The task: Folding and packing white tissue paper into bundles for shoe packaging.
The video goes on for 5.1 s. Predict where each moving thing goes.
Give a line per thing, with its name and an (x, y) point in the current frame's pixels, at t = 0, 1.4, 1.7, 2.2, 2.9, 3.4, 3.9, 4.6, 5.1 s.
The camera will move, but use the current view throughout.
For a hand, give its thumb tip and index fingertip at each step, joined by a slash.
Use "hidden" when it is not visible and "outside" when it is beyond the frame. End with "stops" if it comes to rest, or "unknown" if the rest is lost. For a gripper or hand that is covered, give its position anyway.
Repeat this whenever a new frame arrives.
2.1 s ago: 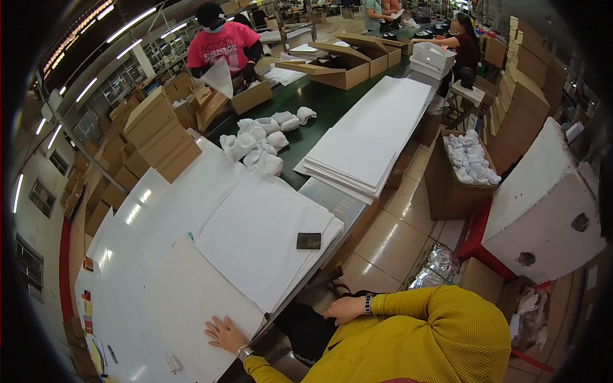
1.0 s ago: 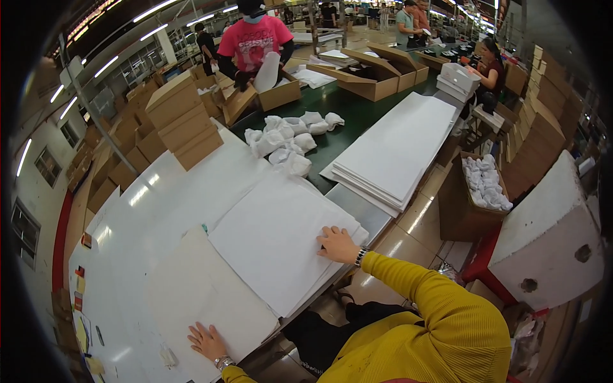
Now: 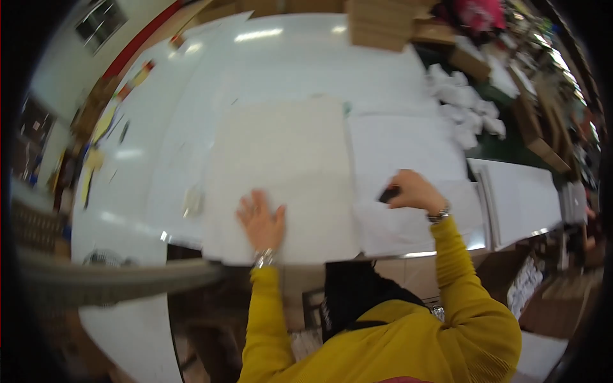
small dark rectangular block: (390, 194) (343, 179) (339, 183) (320, 188) (396, 209) (439, 221) (443, 207) (454, 203) (425, 220)
cream tissue paper: (283, 177) (265, 205) (278, 195) (268, 200) (323, 226) (409, 187) (396, 184) (416, 153) (413, 187)
left hand: (283, 208)/(259, 192) (267, 226)/(264, 222) (276, 221)/(273, 215) (258, 209)/(245, 198) (320, 222)/(313, 203) (405, 183)/(419, 170) (403, 204)/(397, 157) (424, 164)/(423, 148) (414, 215)/(422, 206)
right hand: (387, 204)/(389, 189) (342, 192)/(343, 177) (340, 192)/(339, 177) (323, 200)/(309, 189) (366, 213)/(361, 201) (442, 216)/(436, 206) (451, 216)/(449, 206) (454, 212)/(456, 200) (429, 231)/(430, 220)

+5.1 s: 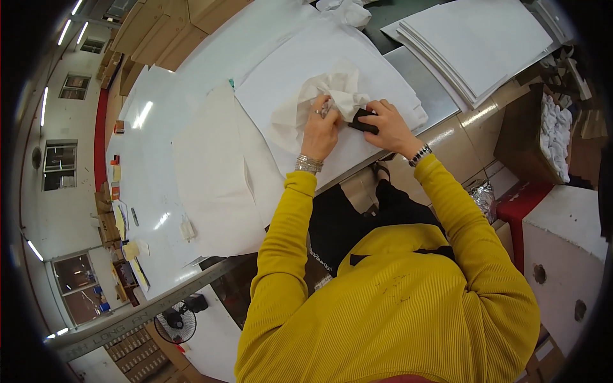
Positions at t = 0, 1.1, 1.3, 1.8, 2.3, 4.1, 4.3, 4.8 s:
small dark rectangular block: (363, 121) (387, 84) (367, 127) (378, 130) stops
cream tissue paper: (324, 101) (319, 89) (317, 89) (283, 103) hidden hidden hidden hidden
white tissue wrapping sheet: (321, 81) (321, 81) (336, 80) (313, 93) (325, 115) (348, 190) (345, 193) (356, 168)
left hand: (339, 126)/(339, 113) (327, 95)/(321, 95) (320, 83)/(315, 88) (331, 108)/(327, 91) (326, 129)/(321, 105) (348, 178)/(351, 165) (338, 176)/(341, 157) (355, 149)/(353, 140)
right hand: (369, 131)/(363, 120) (388, 102)/(385, 84) (369, 134)/(359, 121) (341, 103)/(322, 89) (348, 116)/(330, 104) (334, 153)/(320, 140) (339, 165)/(312, 148) (346, 127)/(334, 115)

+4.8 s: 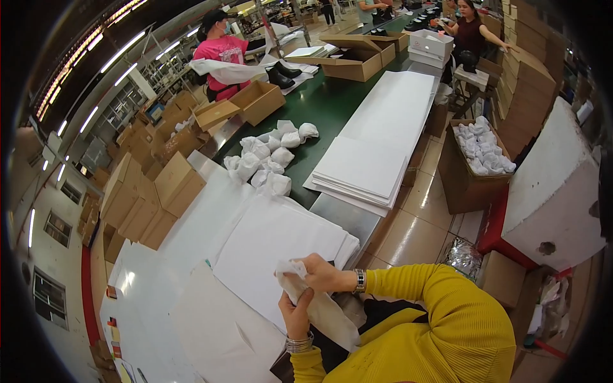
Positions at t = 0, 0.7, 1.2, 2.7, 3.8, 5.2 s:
small dark rectangular block: (330, 264) (330, 264) (330, 264) (330, 264) (330, 264) (204, 308)
white tissue wrapping sheet: (314, 302) (322, 330) (306, 291) (316, 307) (284, 195) hidden
left hand: (306, 290)/(304, 284) (302, 308)/(289, 290) (307, 275)/(290, 263) (310, 306)/(308, 287) (284, 294)/(274, 284) (229, 358)/(218, 355)
right hand: (293, 278)/(282, 273) (334, 322)/(300, 312) (328, 305)/(322, 302) (322, 320)/(302, 299) (310, 203)/(306, 196) (213, 311)/(210, 309)

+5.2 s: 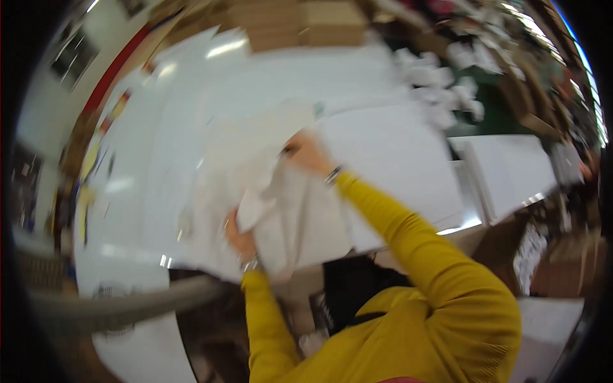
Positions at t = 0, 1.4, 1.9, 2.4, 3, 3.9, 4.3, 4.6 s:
small dark rectangular block: (287, 151) hidden (400, 216) (449, 211) (429, 217) (447, 205) (440, 217) (440, 217)
cream tissue paper: (268, 196) (319, 247) (343, 220) (369, 164) (420, 173) (405, 167) (411, 172) (396, 177)
white tissue wrapping sheet: (388, 168) (388, 168) (388, 168) (388, 168) (388, 168) (400, 174) (390, 174) (378, 190)
left hand: (246, 221)/(237, 209) (289, 242)/(279, 225) (316, 218)/(311, 206) (347, 170)/(337, 150) (395, 186)/(396, 175) (389, 180)/(375, 184) (378, 176)/(369, 170) (386, 205)/(383, 182)
right hand: (285, 161)/(282, 155) (309, 211)/(304, 212) (395, 207)/(387, 197) (441, 204)/(438, 197) (423, 226)/(425, 213) (444, 212)/(451, 201) (400, 196)/(390, 179) (396, 197)/(389, 180)

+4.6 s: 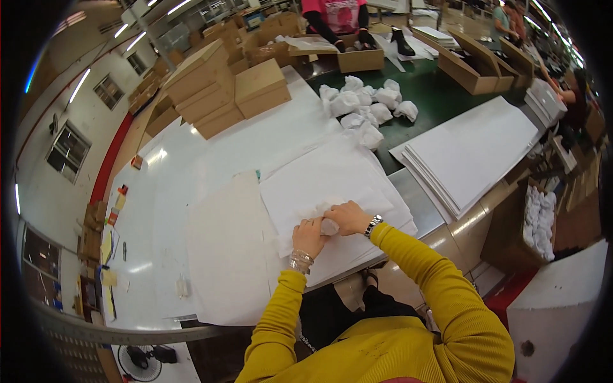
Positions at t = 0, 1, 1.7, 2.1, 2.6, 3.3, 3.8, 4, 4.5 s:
white tissue wrapping sheet: (329, 224) (321, 182) (347, 232) (345, 266) (331, 281) (337, 247) (347, 265) (343, 275) (348, 277)
left hand: (328, 237)/(320, 217) (339, 208)/(327, 201) (344, 258)/(342, 242) (357, 275)/(354, 264) (343, 262)/(356, 259) (344, 248)/(347, 238) (359, 282)/(348, 252) (357, 281)/(341, 252) (342, 282)/(355, 266)
right hand: (338, 226)/(326, 214) (353, 198)/(338, 184) (348, 247)/(347, 233) (357, 252)/(355, 244) (364, 292)/(352, 277) (352, 280)/(355, 272) (358, 277)/(353, 254) (357, 288)/(351, 269) (356, 300)/(353, 270)

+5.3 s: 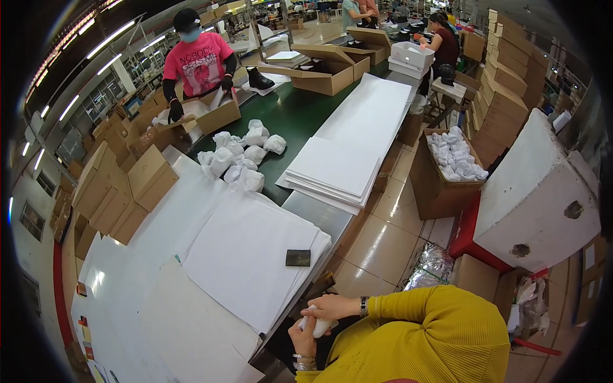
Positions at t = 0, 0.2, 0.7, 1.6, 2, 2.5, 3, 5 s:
small dark rectangular block: (298, 258) (298, 258) (298, 258) (226, 273) (203, 351) (208, 339) (239, 312) (288, 275)
white tissue wrapping sheet: (317, 324) (308, 303) (293, 125) stops
cream tissue paper: (196, 321) (196, 321) (196, 321) (196, 321) (160, 359) (168, 358) (211, 333) hidden
left hand: (313, 317)/(315, 315) (308, 314)/(309, 307) (237, 330)/(226, 323) (204, 341)/(189, 341) (209, 346)/(185, 352) (211, 348)/(194, 349) (241, 320)/(229, 313) (241, 265)/(237, 260)
right hand: (304, 314)/(313, 313) (296, 288)/(303, 288) (309, 252)/(303, 228) (235, 281)/(227, 268) (211, 350)/(205, 346) (216, 345)/(209, 340) (237, 312)/(234, 315) (255, 264)/(239, 262)

